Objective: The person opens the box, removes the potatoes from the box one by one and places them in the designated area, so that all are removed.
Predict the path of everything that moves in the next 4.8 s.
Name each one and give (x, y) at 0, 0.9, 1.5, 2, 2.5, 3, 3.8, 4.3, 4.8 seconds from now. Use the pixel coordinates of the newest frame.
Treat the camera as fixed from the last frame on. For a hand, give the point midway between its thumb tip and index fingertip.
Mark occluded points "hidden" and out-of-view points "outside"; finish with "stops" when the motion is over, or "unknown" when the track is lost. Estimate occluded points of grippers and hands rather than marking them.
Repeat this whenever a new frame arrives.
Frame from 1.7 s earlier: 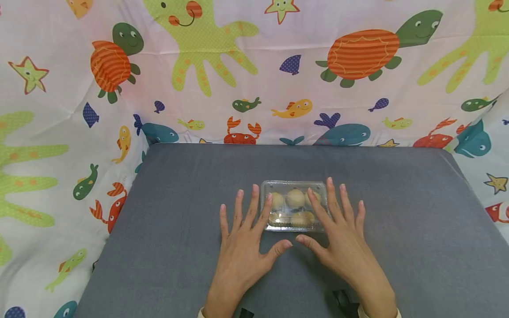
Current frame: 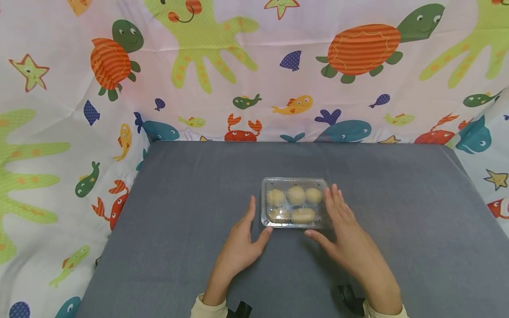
right hand: (316, 211) (316, 210) (317, 209) (318, 208) (318, 207) (318, 207) (321, 199) (322, 194) (325, 188)

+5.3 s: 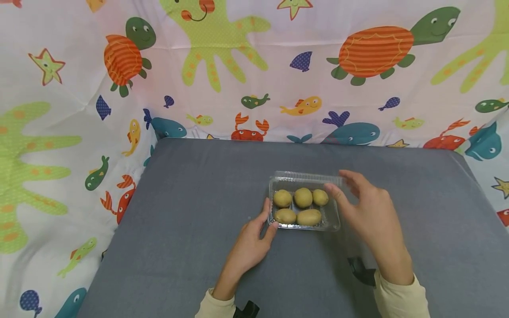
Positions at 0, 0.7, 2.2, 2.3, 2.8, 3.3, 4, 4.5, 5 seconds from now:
clear plastic clamshell box: (304, 202) (304, 199) (304, 193) stops
right hand: (335, 180) (340, 172) (335, 167) (334, 167) (331, 170) (331, 170) (331, 172) stops

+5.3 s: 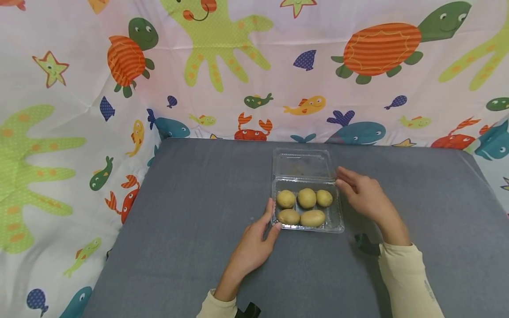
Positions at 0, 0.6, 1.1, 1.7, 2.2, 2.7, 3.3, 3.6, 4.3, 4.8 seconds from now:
small round potato: (324, 198) (324, 198) (324, 198) (325, 198) (324, 198) (324, 197) (324, 197) (325, 195) (340, 183) (352, 179)
right hand: (337, 173) (325, 194) (324, 199) (323, 200) (323, 202) (322, 201) (322, 199) (324, 198) (340, 184) (350, 180)

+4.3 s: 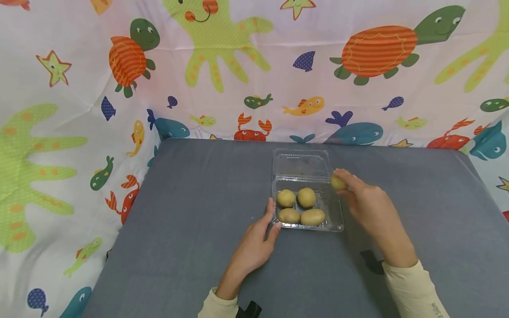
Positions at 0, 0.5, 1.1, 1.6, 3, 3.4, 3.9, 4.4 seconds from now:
small round potato: (339, 182) (351, 179) (352, 182) (353, 186) (352, 191) stops
right hand: (338, 184) (348, 179) (349, 182) (350, 185) (349, 191) (350, 193) (349, 186) (334, 187)

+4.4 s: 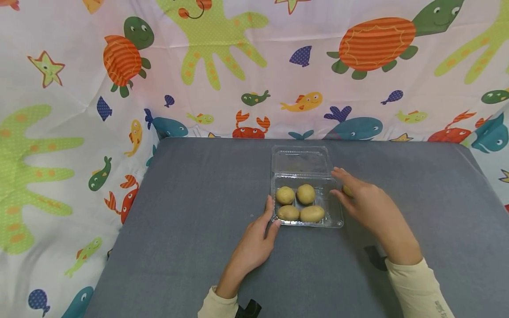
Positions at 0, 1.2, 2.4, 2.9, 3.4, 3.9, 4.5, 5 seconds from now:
right hand: (333, 183) (309, 193) (305, 195) (304, 196) (304, 195) (303, 195) (305, 195) (311, 193)

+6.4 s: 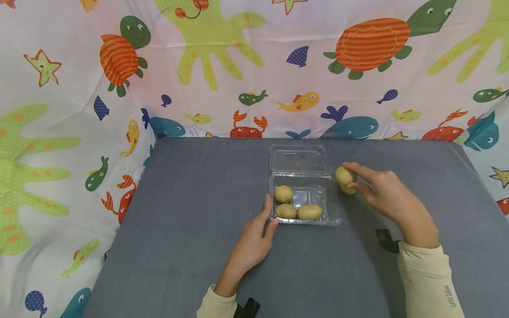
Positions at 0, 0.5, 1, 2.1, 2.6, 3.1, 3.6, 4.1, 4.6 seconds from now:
round yellow potato: (345, 175) (354, 176) (363, 178) (372, 183) (373, 184) (371, 184) (369, 185) (370, 186) (372, 188)
right hand: (347, 176) (356, 177) (363, 179) (372, 184) (373, 185) stops

